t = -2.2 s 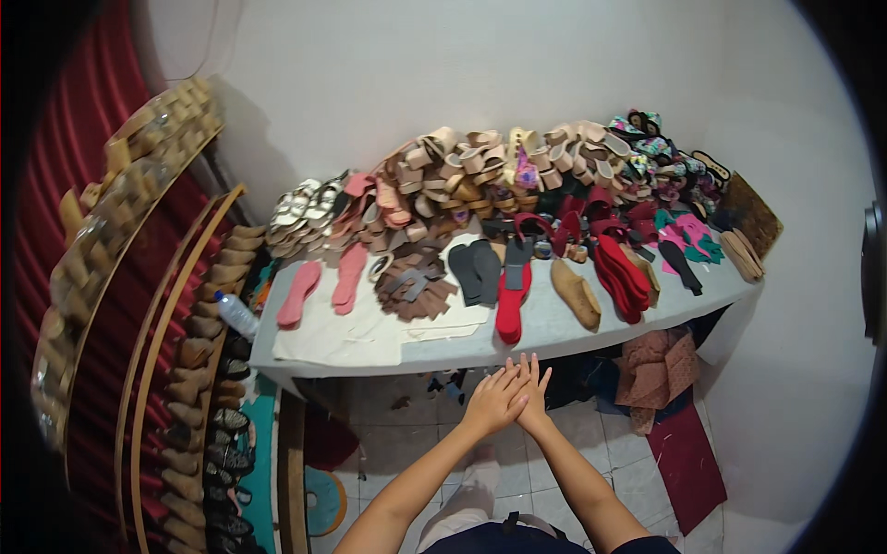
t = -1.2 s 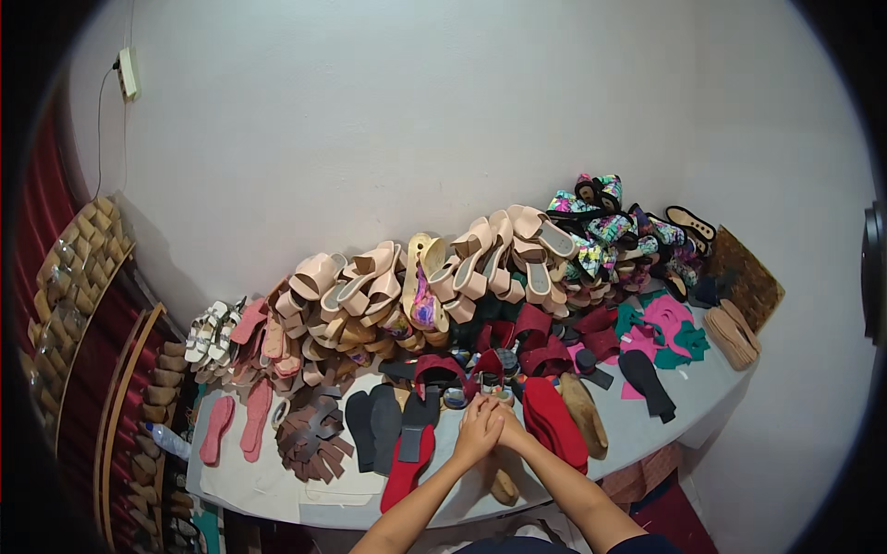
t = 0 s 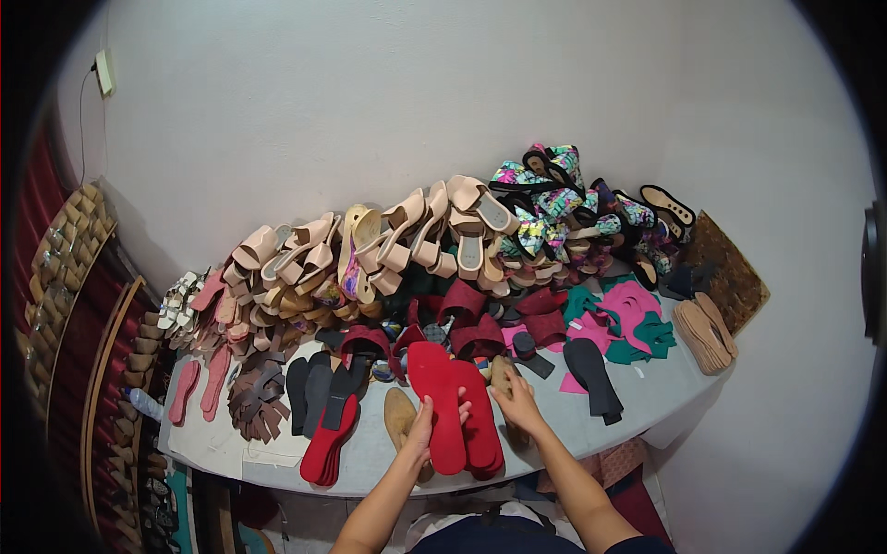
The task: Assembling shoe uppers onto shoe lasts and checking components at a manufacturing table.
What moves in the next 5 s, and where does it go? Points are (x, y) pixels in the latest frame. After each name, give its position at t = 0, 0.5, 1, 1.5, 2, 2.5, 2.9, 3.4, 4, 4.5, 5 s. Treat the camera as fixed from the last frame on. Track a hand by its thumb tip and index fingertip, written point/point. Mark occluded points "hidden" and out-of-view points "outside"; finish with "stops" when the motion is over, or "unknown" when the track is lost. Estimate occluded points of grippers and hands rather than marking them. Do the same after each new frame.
red insole: (439, 404) (448, 413) (427, 407) (405, 442) (396, 429) (422, 444) (479, 457) (512, 458) (523, 448) (525, 442) hidden
wooden shoe last: (509, 395) (518, 404) (447, 399) (410, 399) (417, 409) (447, 411) (499, 423) (524, 420) (533, 415) stops
maroon sandal upper: (463, 301) (463, 301) (463, 301) (463, 301) (474, 304) (464, 328) (499, 379) (517, 384) (524, 387) stops
left hand: (427, 396)/(450, 387) (432, 401)/(458, 398) (419, 388)/(451, 385) (392, 391)/(433, 399) (388, 385)/(435, 403) (420, 388)/(465, 405) (473, 392)/(519, 410) (498, 399)/(542, 412) (500, 395)/(547, 407) (471, 410)/(516, 411) (503, 415)/(547, 428)
right hand: (490, 394)/(504, 370) (521, 405)/(526, 383) (455, 418)/(459, 389) (407, 418)/(403, 397) (473, 305)/(484, 288) (463, 315)/(460, 308) (492, 363)/(485, 358) (546, 367)/(536, 353) (546, 365)/(539, 356) (542, 362)/(536, 353) (550, 361)/(545, 354)

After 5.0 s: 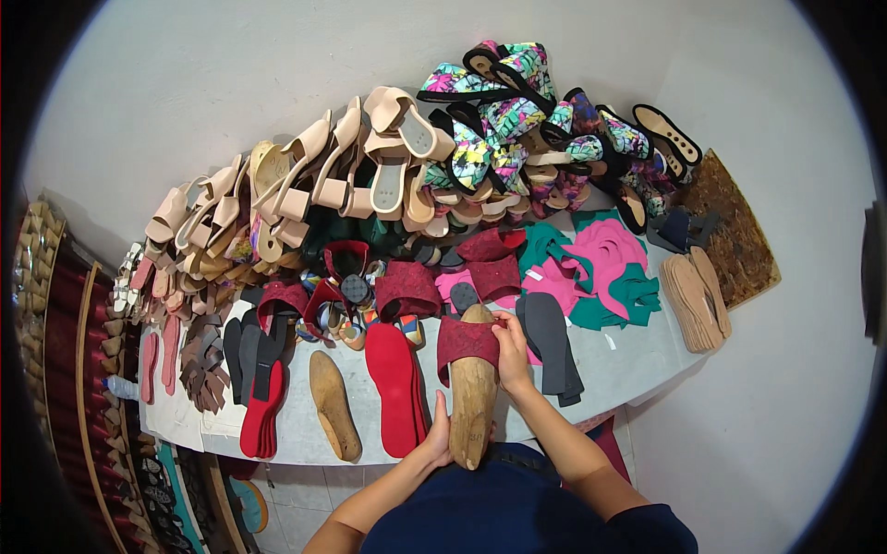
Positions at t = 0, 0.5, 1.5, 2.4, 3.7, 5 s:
wooden shoe last: (473, 388) (474, 392) (471, 398) (457, 401) (477, 398) (471, 401)
maroon sandal upper: (468, 345) (465, 349) (469, 357) (454, 352) (471, 359) (460, 370)
left hand: (434, 391)/(490, 405) (434, 389)/(460, 391) (439, 352)/(454, 348) (441, 355)/(449, 345) (448, 358)/(450, 352) (419, 356)/(430, 358)
right hand: (495, 327)/(491, 316) (490, 329)/(487, 317) (488, 335)/(484, 319) (471, 336)/(479, 318) (484, 331)/(480, 315) (481, 334)/(478, 317)

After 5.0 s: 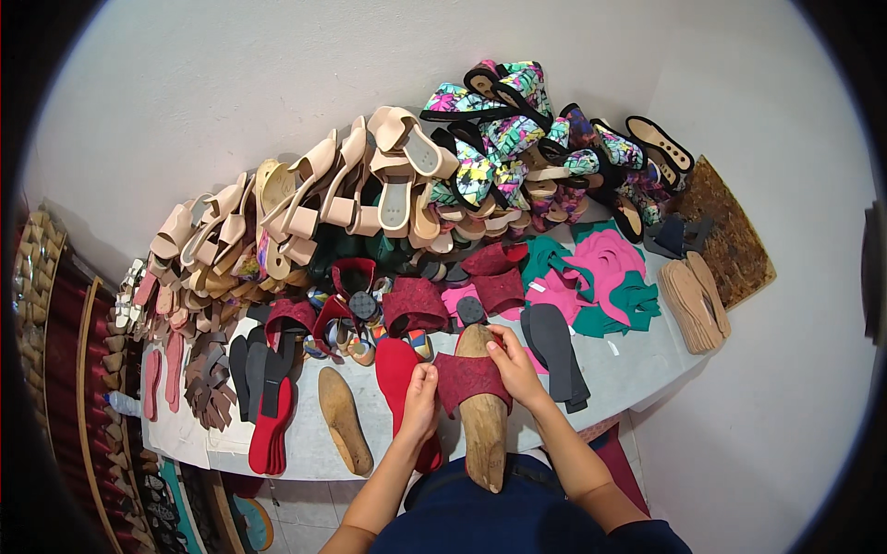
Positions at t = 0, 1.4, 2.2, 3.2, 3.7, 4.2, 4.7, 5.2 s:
red insole: hidden (453, 344) hidden (428, 351) (432, 349) stops
left hand: (429, 369)/(440, 370) (441, 357)/(459, 358) (452, 362)/(461, 360) (416, 358)/(462, 360) (416, 359)/(464, 358) (424, 358)/(467, 357) (418, 361)/(464, 359) (431, 360)/(469, 359)
right hand: (490, 345)/(486, 328) (485, 345)/(480, 330) (493, 353)/(486, 347) (490, 352)/(483, 353) (489, 351)/(481, 350) (497, 343)/(479, 347) (485, 341)/(489, 362) (491, 341)/(481, 357)

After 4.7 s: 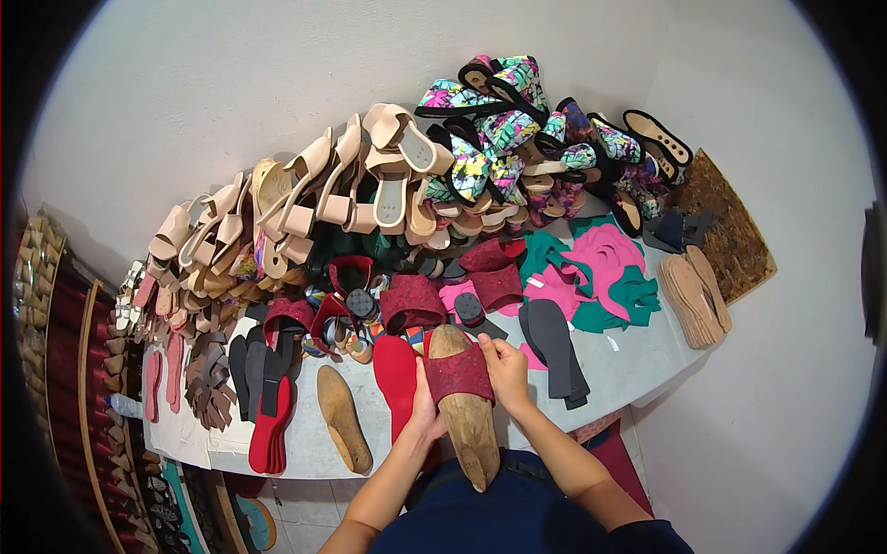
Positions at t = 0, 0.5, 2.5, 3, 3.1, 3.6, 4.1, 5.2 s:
red insole: (428, 343) (434, 345) (447, 341) (452, 337) (452, 336) (460, 335) (451, 337) (430, 341)
maroon sandal upper: (459, 375) (465, 378) (470, 370) (473, 367) (473, 367) (479, 367) (473, 368) (455, 369)
left hand: (416, 357)/(462, 355) (428, 357)/(466, 355) (459, 413)/(457, 386) (463, 410)/(469, 406) (461, 404)/(468, 406) (477, 412)/(481, 396) (475, 408)/(474, 392) (411, 354)/(461, 349)
right hand: (483, 337)/(487, 357) (488, 337)/(479, 353) (485, 357)/(479, 351) (491, 354)/(484, 347) (490, 354)/(483, 346) (503, 357)/(505, 332) (492, 360)/(480, 343) (480, 374)/(463, 370)

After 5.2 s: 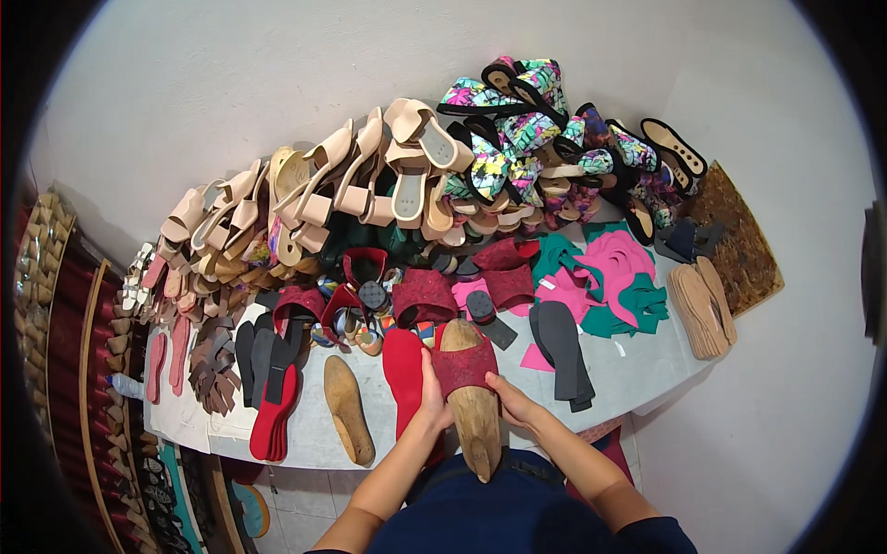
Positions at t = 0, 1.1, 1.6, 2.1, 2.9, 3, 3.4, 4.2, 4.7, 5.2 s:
red insole: (439, 338) (404, 352) (440, 358) (455, 350) (456, 361) (463, 361) (466, 359) (452, 367) (362, 384) (254, 396)
wooden shoe last: (473, 400) (489, 393) (491, 376) (498, 385) stops
maroon sandal upper: (463, 367) (380, 325) (426, 331) (449, 325) (435, 336) (443, 335) (446, 332) (429, 342) (371, 358) (260, 377)
black heeled outsole: (280, 364) (280, 364) (280, 364) (280, 364) (280, 364) (280, 364) (280, 364) (280, 364) (280, 364) (302, 355)
left hand: (420, 351)/(469, 347) (340, 325)/(387, 306) (377, 320)/(437, 305) (399, 318)/(440, 313) (444, 354)/(468, 357) (447, 354)/(475, 358) (440, 349)/(480, 355) (412, 361)/(465, 359) (326, 382)/(377, 378) (229, 393)/(265, 391)
right hand: (487, 373)/(470, 369) (510, 423)/(501, 377) (485, 398)/(495, 360) (463, 383)/(466, 352) (540, 354)/(560, 327) (548, 356)/(572, 328) (549, 358)/(571, 333) (539, 363)/(554, 346) (404, 372)/(406, 379) (315, 334)/(320, 332)

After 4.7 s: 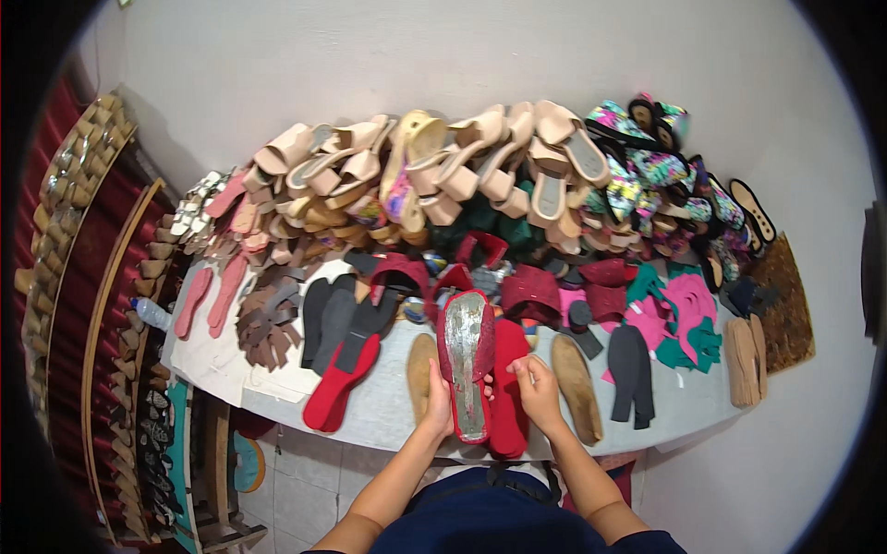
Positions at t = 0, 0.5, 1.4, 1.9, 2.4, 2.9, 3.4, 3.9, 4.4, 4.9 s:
red insole: (467, 367) (326, 357) (332, 350) (332, 351) (336, 348) (330, 343) (334, 349) (331, 348) (353, 342) (367, 344)
maroon sandal upper: (484, 342) (340, 338) (330, 326) (335, 322) (339, 320) (331, 326) (333, 334) (334, 329) (366, 314) (376, 323)
black heeled outsole: (362, 332) (382, 324) (331, 350) (339, 343) (344, 340) (331, 340) (336, 344) (333, 344) (357, 336) (370, 342)
left hand: (428, 358)/(484, 363) (295, 348)/(340, 354) (313, 341)/(350, 342) (318, 339)/(355, 340) (326, 342)/(356, 340) (350, 371)/(358, 366) (356, 381)/(360, 376) (335, 382)/(344, 377) (352, 394)/(350, 354) (365, 401)/(357, 355)
right hand: (517, 362)/(514, 369) (400, 305)/(404, 305) (371, 336)/(372, 332) (378, 328)/(382, 325) (383, 321)/(382, 320) (376, 298)/(384, 282) (343, 275)/(354, 288) (357, 263)/(366, 289) (397, 260)/(408, 281) (408, 267)/(420, 288)

